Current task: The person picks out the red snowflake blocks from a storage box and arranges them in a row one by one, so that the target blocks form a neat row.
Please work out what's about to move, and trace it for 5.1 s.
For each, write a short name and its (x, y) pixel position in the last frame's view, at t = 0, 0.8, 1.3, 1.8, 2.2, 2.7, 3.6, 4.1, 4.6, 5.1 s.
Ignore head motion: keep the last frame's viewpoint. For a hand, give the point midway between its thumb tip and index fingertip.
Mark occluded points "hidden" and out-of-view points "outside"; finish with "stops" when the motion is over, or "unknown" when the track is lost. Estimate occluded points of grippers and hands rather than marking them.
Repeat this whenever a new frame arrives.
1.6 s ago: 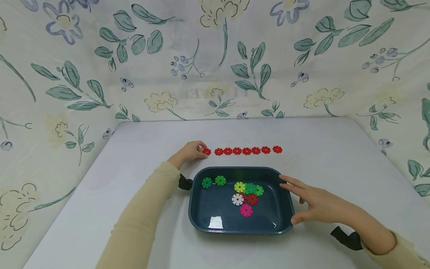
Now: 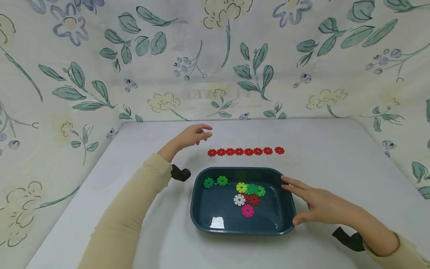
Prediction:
red snowflake block: (254, 200) (254, 200) (254, 200) (256, 200) (257, 200) (259, 201) (260, 193) (240, 151) (213, 141) (204, 153)
left hand: (208, 133) (259, 182) (255, 197) (253, 199) (254, 201) (256, 201) (257, 193) (237, 153) (210, 142) (201, 153)

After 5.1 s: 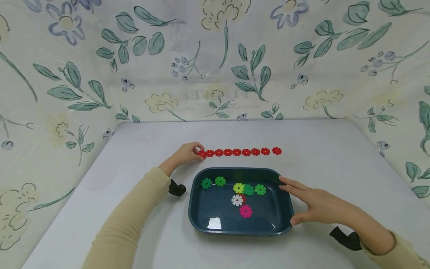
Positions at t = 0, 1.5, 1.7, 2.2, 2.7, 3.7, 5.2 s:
left hand: (199, 154) (196, 153) (196, 148) (212, 142) (244, 172) (236, 197) (242, 199)

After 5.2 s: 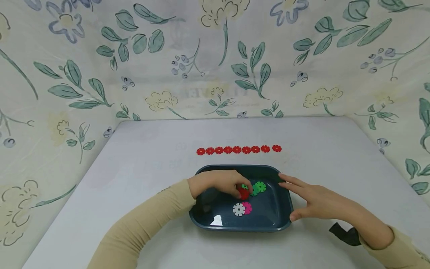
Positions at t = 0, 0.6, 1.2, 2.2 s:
red snowflake block: (243, 193) (224, 152) (193, 143) hidden
left hand: (242, 196) (221, 154) (191, 144) unknown

